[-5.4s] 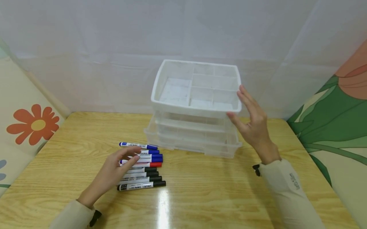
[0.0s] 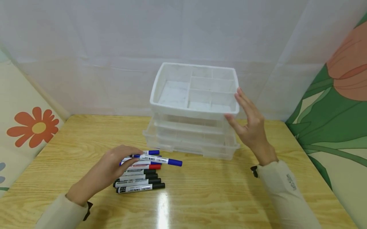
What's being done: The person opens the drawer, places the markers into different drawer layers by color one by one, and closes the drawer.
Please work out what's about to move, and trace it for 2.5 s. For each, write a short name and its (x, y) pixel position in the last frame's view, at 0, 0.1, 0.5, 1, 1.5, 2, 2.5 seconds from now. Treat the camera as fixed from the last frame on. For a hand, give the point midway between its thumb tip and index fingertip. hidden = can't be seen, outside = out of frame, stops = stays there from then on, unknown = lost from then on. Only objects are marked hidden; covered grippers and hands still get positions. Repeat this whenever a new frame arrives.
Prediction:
white marker with blue cap: (156, 160) (157, 161) (164, 165) (171, 167) (179, 153) (184, 136) (189, 131)
left hand: (141, 160) (142, 161) (148, 163) (152, 164) (158, 151) (164, 135) (174, 128)

